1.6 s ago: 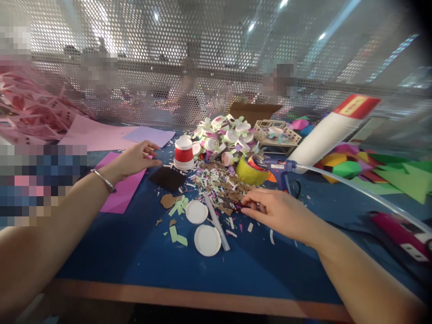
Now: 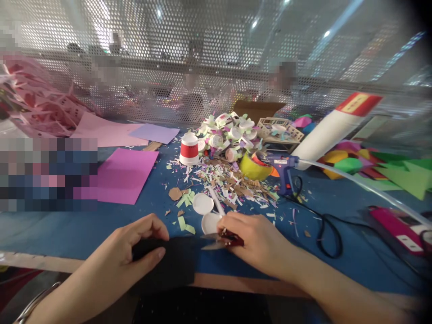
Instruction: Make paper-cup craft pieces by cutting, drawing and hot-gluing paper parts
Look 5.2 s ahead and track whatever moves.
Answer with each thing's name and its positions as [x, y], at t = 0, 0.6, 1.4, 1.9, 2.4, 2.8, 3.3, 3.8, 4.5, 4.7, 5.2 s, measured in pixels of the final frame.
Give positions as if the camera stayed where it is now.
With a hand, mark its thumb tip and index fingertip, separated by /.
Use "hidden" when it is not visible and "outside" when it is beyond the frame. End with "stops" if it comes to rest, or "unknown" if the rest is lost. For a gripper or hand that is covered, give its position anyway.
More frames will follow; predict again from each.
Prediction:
black paper sheet: hidden [197, 243] [200, 251] [201, 242] [204, 243] [201, 245] [201, 246] [202, 244] [200, 246] [199, 245] [203, 244]
red-handled scissors: [224, 239] [230, 260] [228, 270] [228, 255] [228, 251] [228, 247] [226, 250] [226, 251] [226, 249] [226, 246] [237, 259]
right hand: [228, 238]/[223, 235] [239, 258]/[223, 245] [240, 262]/[222, 262] [229, 259]/[224, 262] [223, 252]/[229, 263] [224, 250]/[231, 258] [225, 251]/[233, 258] [228, 253]/[234, 259] [229, 252]/[233, 254] [229, 253]/[233, 255] [240, 262]/[229, 255]

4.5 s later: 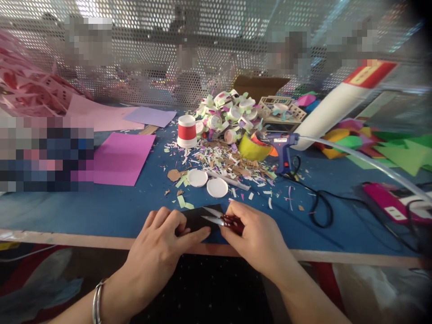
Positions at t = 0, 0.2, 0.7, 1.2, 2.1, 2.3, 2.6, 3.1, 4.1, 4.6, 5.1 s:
black paper sheet: [200, 220] [199, 219] [203, 218] [205, 216] [215, 218] [216, 221] [221, 228] [218, 228] stops
red-handled scissors: [225, 221] [224, 219] [235, 229] [236, 236] [251, 234] [250, 235] [250, 248] [246, 252] [251, 256] stops
left hand: [178, 231]/[211, 227] [182, 234]/[216, 226] [189, 234]/[222, 227] [193, 235]/[222, 225] [208, 224]/[204, 232] [208, 226]/[203, 235] [213, 233]/[211, 239] [216, 251]/[236, 241] [214, 245]/[236, 240] [214, 245]/[236, 240] [216, 251]/[235, 241]
right hand: [227, 224]/[231, 225] [227, 225]/[231, 226] [238, 231]/[228, 225] [241, 236]/[230, 235] [249, 240]/[247, 229] [250, 243]/[246, 231] [251, 256]/[246, 238] [252, 260]/[246, 238] [273, 271]/[257, 258] [264, 268]/[255, 256] [266, 270]/[256, 254]

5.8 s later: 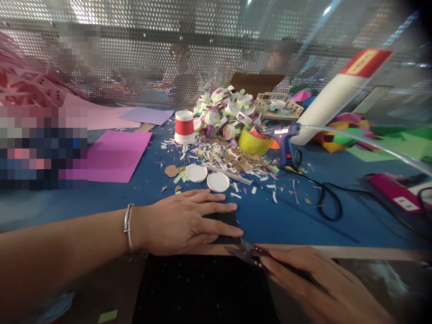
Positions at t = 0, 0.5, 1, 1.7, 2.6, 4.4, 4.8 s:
red-handled scissors: [255, 256] [255, 255] [255, 253] [248, 252] [246, 252] hidden [244, 254]
right hand: [277, 266]/[259, 254] [282, 265]/[259, 257] [286, 267]/[263, 261] [277, 267]/[252, 258] [279, 274]/[248, 263] unknown

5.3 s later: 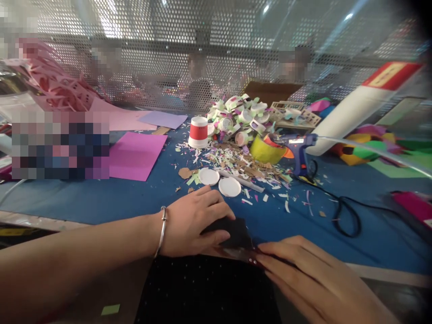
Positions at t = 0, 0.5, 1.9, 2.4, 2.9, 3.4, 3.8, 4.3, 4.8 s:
black paper sheet: [231, 233] [232, 229] [235, 139] [225, 139] [236, 143] [240, 165] [234, 166] [226, 158] [213, 140]
red-handled scissors: [252, 256] [252, 239] [263, 152] [263, 147] [271, 147] [271, 152] [260, 153] [258, 155] [251, 155]
left hand: [229, 233]/[233, 220] [234, 210]/[216, 211] [219, 134]/[230, 135] [217, 135]/[212, 137] [228, 132]/[217, 141] [236, 162]/[225, 154] [239, 151]/[226, 136] [236, 140]/[233, 151] [219, 130]/[214, 143]
right hand: [281, 273]/[253, 261] [275, 255]/[257, 246] [273, 159]/[267, 157] [268, 145]/[264, 150] [274, 140]/[269, 144] [272, 143]/[259, 152] [250, 160]/[248, 162] [247, 159]/[244, 158] [257, 151]/[244, 159]

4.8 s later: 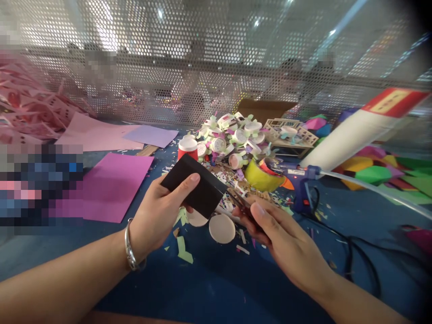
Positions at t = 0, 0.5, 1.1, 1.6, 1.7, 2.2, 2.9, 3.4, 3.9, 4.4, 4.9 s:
black paper sheet: [196, 186] [201, 186] [217, 204] [219, 207] [220, 208] [224, 214] [227, 221] [230, 226] [233, 233] [239, 236] [240, 242]
left hand: [203, 176]/[198, 188] [206, 180]/[202, 182] [222, 196]/[221, 176] [226, 203]/[224, 180] [227, 204]/[225, 180] [233, 210]/[229, 185] [229, 212]/[226, 206] [230, 214]/[235, 210] [235, 222]/[240, 214] [233, 222]/[239, 220] [234, 229]/[234, 235]
right hand: [250, 205]/[236, 207] [245, 203]/[240, 217] [245, 205]/[248, 223] [246, 209]/[247, 228] [246, 209]/[249, 228] [245, 212]/[244, 226] [244, 218]/[244, 231] [244, 220]/[249, 235] [243, 225]/[243, 235] [243, 228]/[244, 237] [240, 230]/[242, 234]

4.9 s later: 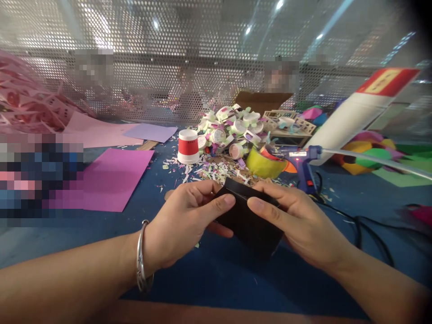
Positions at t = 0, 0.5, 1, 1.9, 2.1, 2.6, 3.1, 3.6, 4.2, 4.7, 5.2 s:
black paper sheet: [246, 219] [248, 223] [268, 260] [160, 175] stops
red-handled scissors: hidden hidden hidden [250, 191] [251, 188] [250, 188] [246, 188] [241, 194] [242, 193] [240, 195] [246, 192]
narrow black paper strip: hidden hidden [228, 181] [140, 199] [140, 199] [160, 183] [232, 222] [247, 236] [204, 230] [229, 202] [214, 216]
left hand: [240, 198]/[240, 207] [242, 198]/[236, 210] [258, 214]/[255, 224] [154, 157]/[153, 136] [153, 180]/[142, 172] [173, 161]/[169, 157] [232, 190]/[221, 196] [244, 202]/[230, 207] [236, 191]/[224, 198] [240, 200]/[229, 210] [239, 199]/[242, 212]
right hand: [246, 203]/[248, 209] [245, 204]/[249, 211] [245, 201]/[252, 217] [249, 191]/[250, 198] [248, 193]/[250, 200] [249, 191]/[254, 203] [248, 194]/[249, 204] [242, 203]/[245, 210] [245, 198]/[249, 209] [243, 203]/[245, 212] [253, 189]/[251, 206]

